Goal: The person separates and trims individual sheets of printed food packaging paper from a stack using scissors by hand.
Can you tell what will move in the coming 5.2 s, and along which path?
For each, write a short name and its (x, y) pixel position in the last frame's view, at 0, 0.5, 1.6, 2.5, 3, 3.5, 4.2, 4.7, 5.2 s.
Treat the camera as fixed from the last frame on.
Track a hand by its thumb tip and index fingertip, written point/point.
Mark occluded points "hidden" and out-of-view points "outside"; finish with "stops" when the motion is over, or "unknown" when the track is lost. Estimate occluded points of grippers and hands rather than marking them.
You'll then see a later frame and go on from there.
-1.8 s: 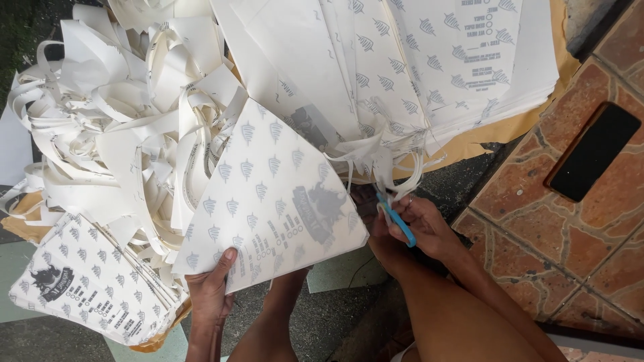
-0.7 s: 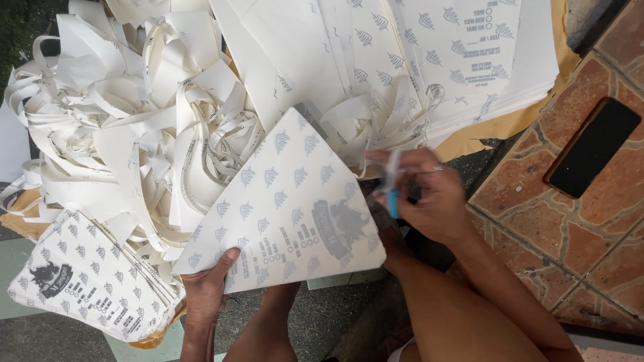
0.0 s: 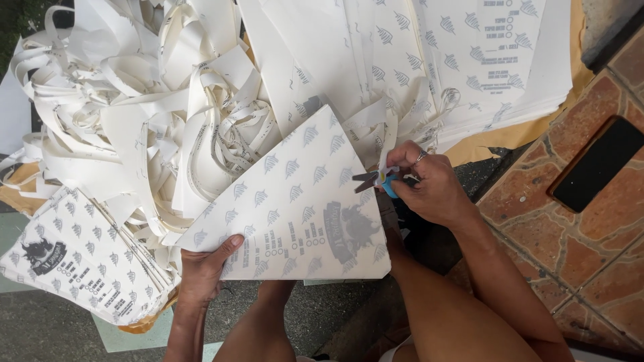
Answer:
blue-handled scissors: (382, 182) (377, 193) (383, 169) (449, 116) (431, 115) (547, 124) (558, 194) (568, 204) (568, 204)
fan-shaped bundle of printed wrappers: (302, 209) (266, 226) outside (122, 258) stops
bundle of printed wrapper sheets: (478, 55) (478, 55) (478, 55) (478, 55) (478, 55) (478, 55) (478, 55) (493, 16) (531, 5)
bunch of white paper offcuts: (380, 123) (380, 123) (380, 123) (380, 123) (393, 118) (347, 120) (384, 89) (386, 66) (373, 78)
left hand: (239, 238)/(227, 212) (238, 239)/(230, 220) (51, 323)/(49, 311) (158, 238)/(118, 222) (405, 131)/(386, 55) (378, 127)/(379, 113) (424, 107)/(428, 88) (440, 87)/(436, 73) (378, 93)/(385, 58)
right hand: (389, 180)/(391, 170) (391, 183)/(386, 167) (405, 149)/(420, 141) (428, 111)/(467, 96) (401, 122)/(416, 106) (518, 140)/(543, 128) (520, 156)/(549, 153) (531, 46)/(531, 46) outside

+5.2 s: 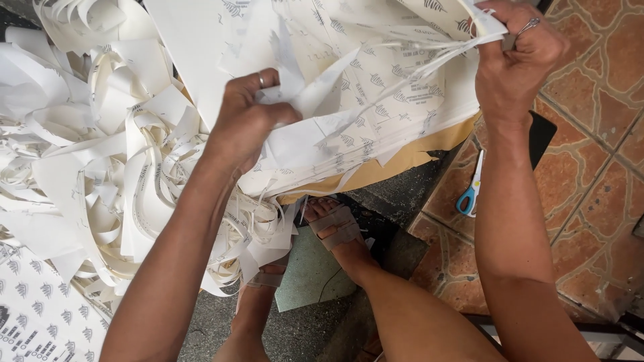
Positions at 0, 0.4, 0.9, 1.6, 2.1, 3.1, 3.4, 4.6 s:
bundle of printed wrapper sheets: (413, 35) (397, 46) (399, 37) (424, 46) (417, 34) (396, 99) (245, 121) (192, 202)
bunch of white paper offcuts: (302, 106) (308, 109) (300, 116) (378, 151) (378, 151) hidden hidden hidden
left hand: (301, 120)/(303, 88) (301, 130)/(300, 115) (296, 131)/(293, 125) (361, 7)/(382, 26) (392, 15)/(370, 14) (365, 68)/(366, 28) (198, 142)/(182, 112) (175, 198)/(158, 188)
right hand: (475, 6)/(477, 5) (454, 50)/(455, 45) (471, 39)/(468, 37) (459, 65)/(463, 62) (439, 98)/(433, 89) (522, 29)/(465, 4) (337, 103)/(346, 89) (275, 151)/(285, 150)

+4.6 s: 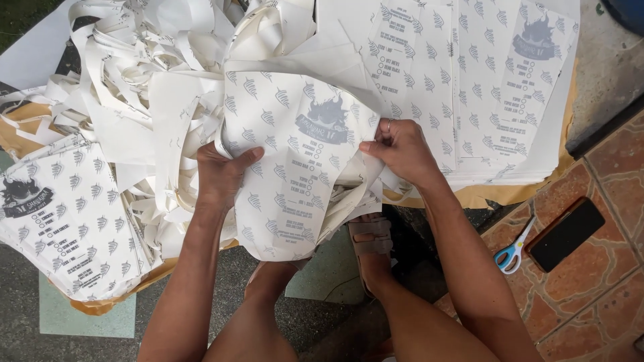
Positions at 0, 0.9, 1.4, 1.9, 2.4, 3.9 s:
bundle of printed wrapper sheets: (297, 161) (301, 164) (304, 164) (301, 159) (297, 162) (307, 181)
left hand: (269, 152)/(257, 138) (279, 156)/(270, 143) (278, 157)/(270, 146) (271, 153)/(260, 133) (265, 159)/(256, 141) (280, 183)/(270, 164)
right hand: (365, 146)/(373, 148) (374, 150)/(382, 153) (380, 150)/(386, 153) (386, 145)/(391, 146) (381, 110)/(383, 109) (404, 113)/(403, 100)

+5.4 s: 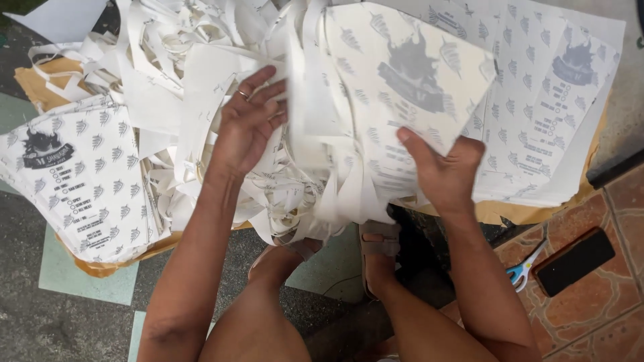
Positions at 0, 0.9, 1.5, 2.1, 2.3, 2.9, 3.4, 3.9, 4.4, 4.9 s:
bundle of printed wrapper sheets: (402, 96) (421, 119) (462, 92) (475, 71) (474, 78) (468, 81) (449, 84) (442, 84) (436, 87) (432, 89)
left hand: (276, 104)/(272, 70) (305, 90)/(304, 87) (266, 87)/(283, 82) (386, 144)/(387, 123) (389, 151)/(394, 133) (400, 152)/(369, 165) (398, 151)/(392, 164) (403, 172)/(388, 167) (397, 158)/(382, 177) (394, 159)/(373, 170)
right hand: (400, 133)/(405, 131) (443, 140)/(450, 124) (472, 111)/(517, 119) (499, 72)/(537, 101) (509, 73)/(541, 108) (493, 77)/(517, 103) (466, 78)/(488, 99) (474, 75)/(496, 89) (470, 76)/(490, 89) (459, 79)/(467, 95)

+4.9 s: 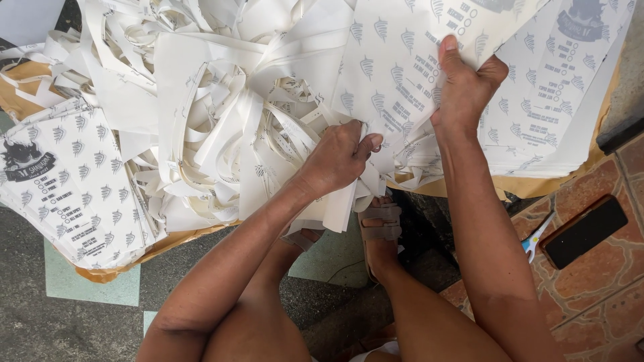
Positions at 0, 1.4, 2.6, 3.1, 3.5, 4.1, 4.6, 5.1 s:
blue-handled scissors: (533, 240) (533, 240) (533, 240) (533, 240) (533, 240) (471, 161) (555, 223) (381, 196)
bundle of printed wrapper sheets: (418, 55) (430, 6) (259, 177) (252, 174) (241, 164) (90, 201) (187, 149) (200, 172)
right hand: (447, 41)/(456, 59) (308, 46)/outside (337, 169)/(313, 160) (313, 110)/(323, 103) (333, 81)/(336, 84) (469, 169)/(475, 169) (514, 221)/(518, 213) (381, 207)/(377, 191)

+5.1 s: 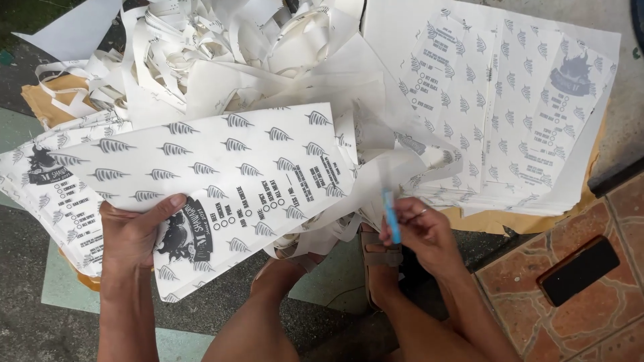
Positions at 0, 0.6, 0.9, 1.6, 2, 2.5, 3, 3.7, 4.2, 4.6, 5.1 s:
blue-handled scissors: (391, 219) (367, 196) (363, 195) (364, 189) (363, 190) (364, 192) (363, 197) (356, 199) stops
bundle of printed wrapper sheets: (226, 186) (231, 198) (226, 202) (233, 199) (234, 199) (235, 203) (235, 203) (221, 206) (215, 201) (217, 197) (238, 202)
left hand: (182, 198)/(158, 166) (189, 206)/(169, 174) (184, 209)/(164, 177) (196, 203)/(179, 185) (196, 202)/(180, 185) (196, 203)/(180, 185) (196, 203)/(181, 183) (171, 202)/(155, 170) (170, 192)/(158, 170) (178, 190)/(166, 178) (193, 206)/(186, 177)
right hand: (390, 230)/(387, 215) (368, 214)/(365, 208) (362, 211)/(361, 204) (364, 205)/(362, 201) (363, 204)/(361, 203) (362, 204)/(361, 202) (360, 207)/(359, 205) (361, 217)/(364, 215) (359, 216)/(362, 216) (358, 215)/(360, 216) (358, 218)/(357, 213)

